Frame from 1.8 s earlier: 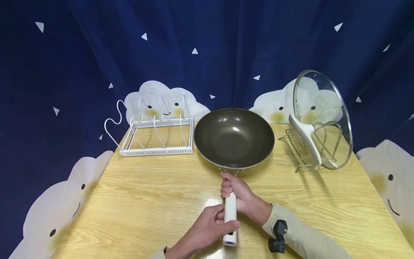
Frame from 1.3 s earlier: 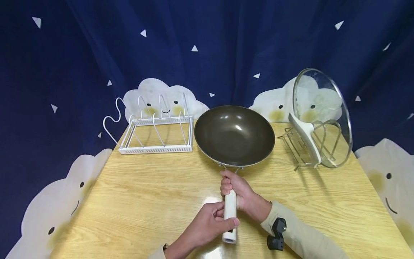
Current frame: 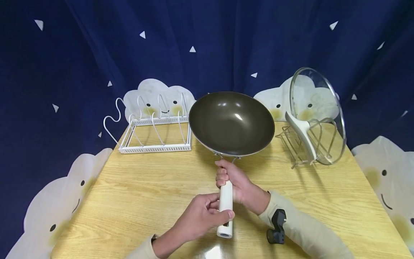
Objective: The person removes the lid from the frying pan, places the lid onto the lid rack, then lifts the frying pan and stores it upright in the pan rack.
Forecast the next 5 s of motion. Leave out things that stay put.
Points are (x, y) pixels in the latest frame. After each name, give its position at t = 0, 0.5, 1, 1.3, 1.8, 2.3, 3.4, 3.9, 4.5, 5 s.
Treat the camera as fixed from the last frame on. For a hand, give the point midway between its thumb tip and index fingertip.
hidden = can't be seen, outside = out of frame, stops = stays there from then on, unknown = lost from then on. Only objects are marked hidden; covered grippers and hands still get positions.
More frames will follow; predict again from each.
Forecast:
white frying pan with dark interior: (232, 126) (228, 114) (219, 102) (213, 95) (200, 83) (189, 76) (174, 62) (169, 60) (162, 60) (156, 59)
left hand: (233, 213) (229, 202) (222, 198) (218, 194) (214, 187) (205, 182) (190, 171) (180, 164) (173, 163) (169, 164)
right hand: (222, 166) (217, 156) (209, 148) (204, 144) (197, 136) (189, 129) (176, 118) (169, 116) (162, 116) (157, 115)

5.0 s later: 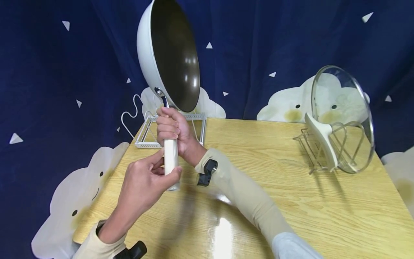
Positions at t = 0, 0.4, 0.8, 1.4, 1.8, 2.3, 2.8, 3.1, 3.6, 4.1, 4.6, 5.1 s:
white frying pan with dark interior: (169, 58) (165, 58) (165, 63) (169, 72) (171, 76) (173, 81) (175, 83) (177, 84) (178, 87) (179, 88) (181, 94) (181, 96)
left hand: (179, 162) (177, 166) (178, 167) (179, 166) (180, 168) (184, 171) (188, 170) (189, 172) (191, 172) (192, 172) (194, 173) (196, 177)
right hand: (169, 113) (167, 114) (166, 117) (170, 122) (171, 124) (175, 126) (178, 128) (179, 129) (181, 131) (183, 133) (186, 137) (186, 139)

